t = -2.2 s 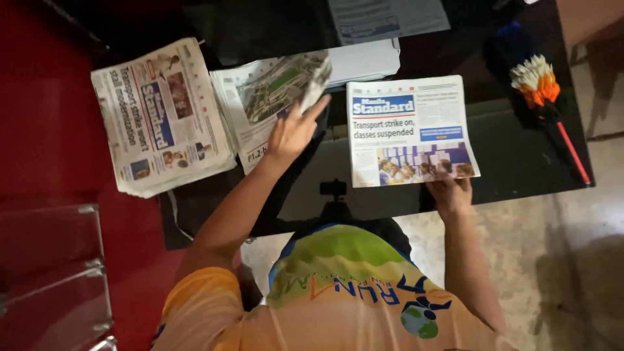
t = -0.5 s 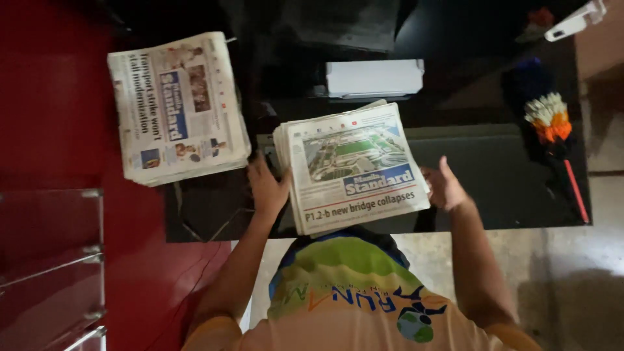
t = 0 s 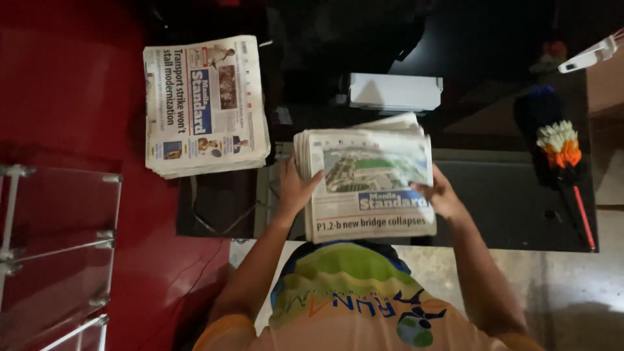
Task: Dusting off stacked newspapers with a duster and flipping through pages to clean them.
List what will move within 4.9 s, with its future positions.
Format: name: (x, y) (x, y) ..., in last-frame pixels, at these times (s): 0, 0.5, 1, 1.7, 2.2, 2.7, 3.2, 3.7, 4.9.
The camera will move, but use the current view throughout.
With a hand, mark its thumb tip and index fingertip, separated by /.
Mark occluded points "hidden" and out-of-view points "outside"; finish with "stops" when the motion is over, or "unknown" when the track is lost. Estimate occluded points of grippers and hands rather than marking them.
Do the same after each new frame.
newspaper stack with 'bridge collapses' headline: (367, 182) (364, 171) (348, 133) (343, 134) (341, 131) (336, 129) (334, 127) (314, 105) (225, 76)
newspaper with 'stall modernization' headline: (205, 103) (205, 103) (205, 103) (205, 103) (205, 103) (205, 103) (205, 103) (178, 100) (270, 148)
left hand: (321, 172)/(296, 152) (310, 153)/(295, 138) (295, 114)/(270, 90) (345, 191)/(339, 154) (348, 188)/(340, 153) (348, 187)/(340, 150) (343, 179)/(340, 158) (250, 146)/(220, 118) (304, 166)/(309, 148)
right hand: (411, 188)/(413, 163) (406, 185)/(412, 164) (390, 125)/(389, 120) (375, 113)/(390, 112) (355, 123)/(356, 113) (364, 108)/(385, 82) (373, 143)/(390, 139) (367, 144)/(383, 122) (325, 169)/(324, 156)

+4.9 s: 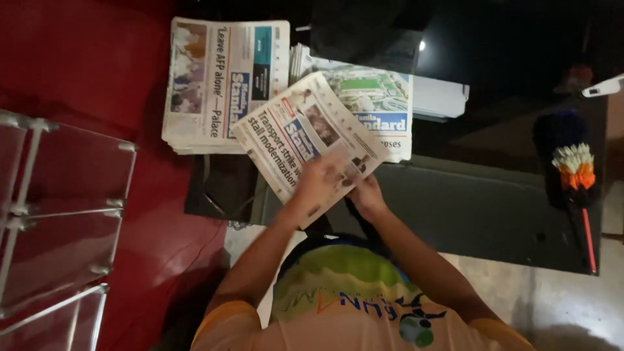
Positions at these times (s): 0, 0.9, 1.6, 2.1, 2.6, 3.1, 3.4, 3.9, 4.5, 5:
newspaper with 'stall modernization' headline: (310, 146) (392, 175) (388, 157) (394, 161) (468, 162) (429, 148) (362, 152) (364, 144) (373, 147) (371, 149)
multicolored duster with red handle: (576, 175) (576, 175) (576, 175) (576, 175) (576, 175) (576, 175) (576, 175) (513, 138) (404, 173) (413, 158)
left hand: (334, 168)/(341, 151) (337, 171)/(326, 150) (352, 111)/(344, 93) (363, 104)/(362, 103) (396, 166)/(403, 131) (322, 122)/(314, 114) (348, 140)/(335, 117) (377, 161)/(362, 132) (365, 167)/(362, 140) (366, 158)/(361, 136)
right hand: (351, 175)/(349, 162) (441, 162)/(439, 153) (438, 158)/(447, 137) (440, 159)/(448, 139) (515, 146)/(510, 136) (580, 99)/(582, 91) (451, 116)/(457, 111) (499, 168)/(520, 160) (421, 204)/(415, 189) (435, 187)/(428, 175)

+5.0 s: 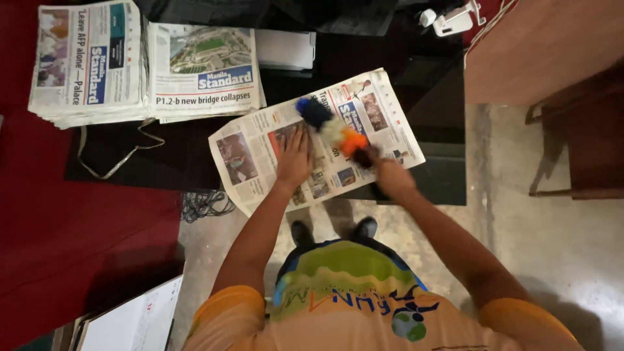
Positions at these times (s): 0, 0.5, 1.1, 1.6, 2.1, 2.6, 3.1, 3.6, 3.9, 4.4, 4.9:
newspaper with 'stall modernization' headline: (318, 141) (317, 140) (312, 137) (349, 140) (348, 138) (357, 127) (357, 129) (355, 134) (358, 137) stops
multicolored duster with red handle: (349, 141) (367, 146) (443, 122) (396, 130) (360, 146) (354, 148) (339, 145) (283, 129) (246, 129) (262, 131) (296, 139)
left hand: (312, 150)/(304, 130) (310, 156)/(304, 130) (311, 154)/(303, 131) (358, 134)/(353, 117) (342, 190)/(344, 176) (338, 204)/(336, 182) (321, 199)/(325, 191) (277, 183)/(281, 175) (260, 175)/(260, 168) (263, 176)/(265, 174) (289, 185)/(292, 178)
right hand: (383, 169)/(376, 159) (395, 172)/(385, 155) (443, 157)/(448, 153) (384, 164)/(389, 152) (399, 147)/(404, 124) (399, 153)/(409, 133) (398, 155)/(407, 133) stops

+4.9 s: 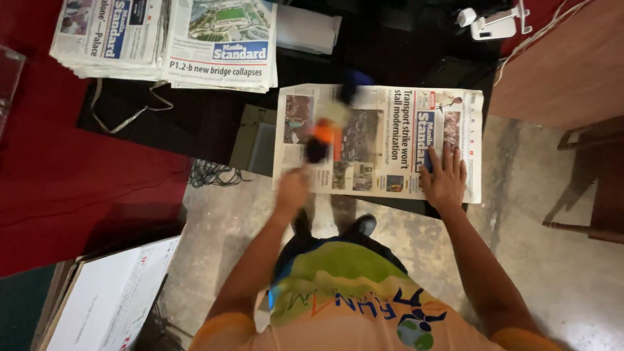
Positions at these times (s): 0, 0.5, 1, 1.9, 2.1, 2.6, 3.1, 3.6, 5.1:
newspaper with 'stall modernization' headline: (380, 142) (382, 142) (383, 143) (380, 143) (381, 142) (381, 143) (385, 146) (378, 144) (403, 148)
multicolored duster with red handle: (328, 130) (341, 146) (331, 165) (299, 144) (333, 147) (365, 124) (359, 147) (536, 148) (559, 97)
left hand: (305, 176)/(309, 170) (301, 186)/(307, 173) (294, 209)/(296, 201) (286, 196)/(288, 195) (304, 190)/(304, 187) (342, 176)/(344, 167) (333, 195)/(334, 169) (331, 197)/(335, 179) (374, 120)/(370, 110)
right hand: (422, 168)/(432, 146) (424, 167)/(434, 145) (425, 169)/(435, 147) (423, 170)/(433, 149) (423, 168)/(433, 147) (392, 169)/(397, 157) (391, 191)/(387, 166) (516, 185)/(511, 192) (496, 145)/(519, 137)

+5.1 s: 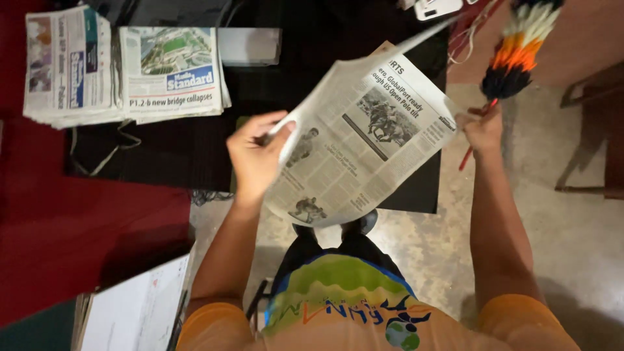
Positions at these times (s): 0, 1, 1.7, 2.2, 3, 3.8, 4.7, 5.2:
newspaper with 'stall modernization' headline: (359, 138) (331, 124) (328, 134) (322, 138) (357, 139) (341, 145) (343, 144) (349, 142)
multicolored duster with red handle: (517, 54) outside (517, 32) (384, 100) (327, 160) (283, 135) (160, 122) (160, 122)
left hand: (292, 126)/(286, 117) (239, 199)/(235, 194) (226, 191)/(217, 182) (324, 194)/(327, 178) (278, 223)/(277, 216) (265, 208)/(262, 196) (318, 147)/(309, 120) (346, 140)/(342, 112)
right hand: (460, 116)/(483, 104) (467, 20)/(475, 8) (472, 91)/(455, 99) (344, 156)/(350, 164) (372, 142)/(376, 129) (341, 138)/(348, 113) (350, 145)/(351, 121) (350, 148)/(353, 125)

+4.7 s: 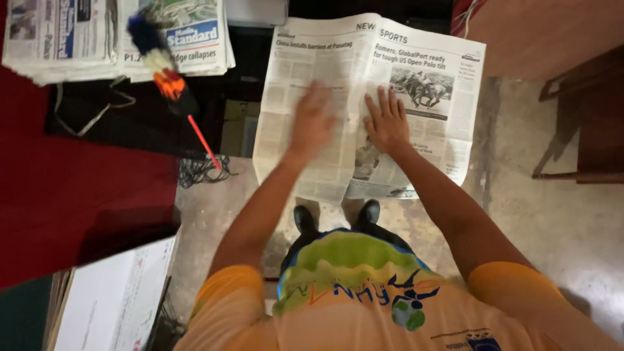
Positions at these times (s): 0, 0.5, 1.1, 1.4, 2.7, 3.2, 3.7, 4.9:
newspaper with 'stall modernization' headline: (363, 112) (367, 113) (370, 111) (369, 112) (358, 96) (358, 96) (361, 96) (368, 101)
left hand: (336, 116)/(329, 87) (361, 114)/(358, 85) (378, 72)/(373, 44) (383, 68)/(374, 38) (360, 169)/(355, 140) (351, 173)/(345, 141) (362, 130)/(358, 98) (284, 54)/(268, 44)
right hand: (366, 118)/(368, 93) (366, 121)/(369, 98) (369, 122)/(372, 97) (369, 121)/(372, 97) (365, 124)/(367, 100) (363, 128)/(366, 102) (363, 131)/(368, 103) (368, 134)/(373, 108)

